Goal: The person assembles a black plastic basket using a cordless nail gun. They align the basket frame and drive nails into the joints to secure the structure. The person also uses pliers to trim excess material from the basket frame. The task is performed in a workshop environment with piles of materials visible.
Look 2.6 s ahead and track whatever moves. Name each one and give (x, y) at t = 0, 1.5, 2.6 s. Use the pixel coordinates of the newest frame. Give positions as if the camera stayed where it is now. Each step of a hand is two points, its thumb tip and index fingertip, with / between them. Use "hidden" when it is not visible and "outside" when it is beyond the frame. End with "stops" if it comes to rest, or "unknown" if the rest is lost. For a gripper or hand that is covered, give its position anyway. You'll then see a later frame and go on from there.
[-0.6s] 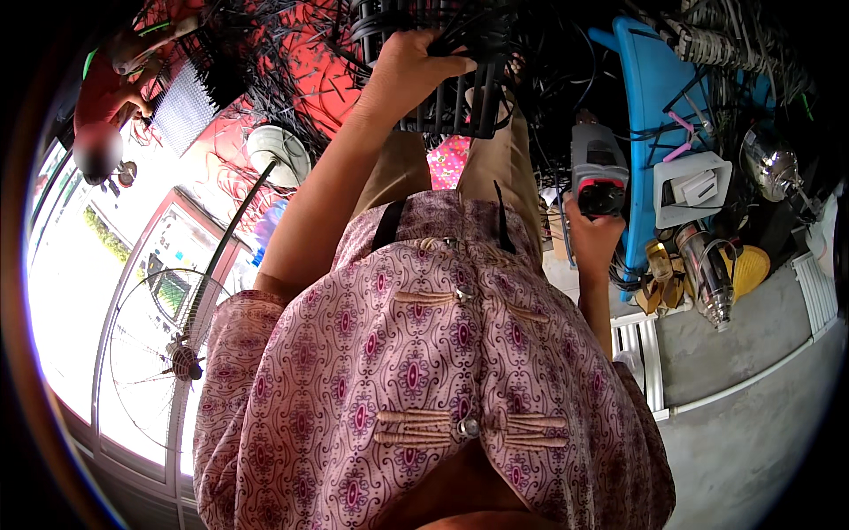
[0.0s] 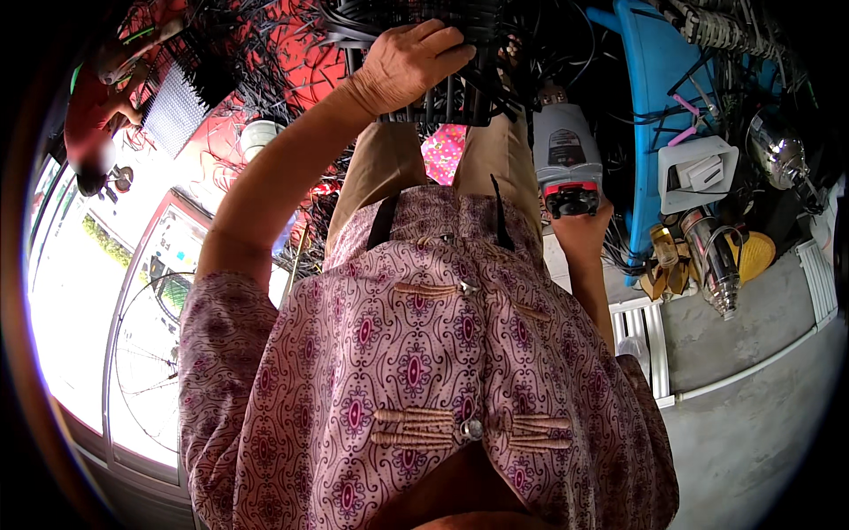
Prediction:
gray and red nail gun: (566, 156) (508, 120) (621, 195)
left hand: (445, 62)/(473, 49) (426, 61)/(452, 47) (427, 16)/(429, 14)
right hand: (545, 192)/(566, 169) (518, 156)/(542, 112) (605, 197)/(612, 197)

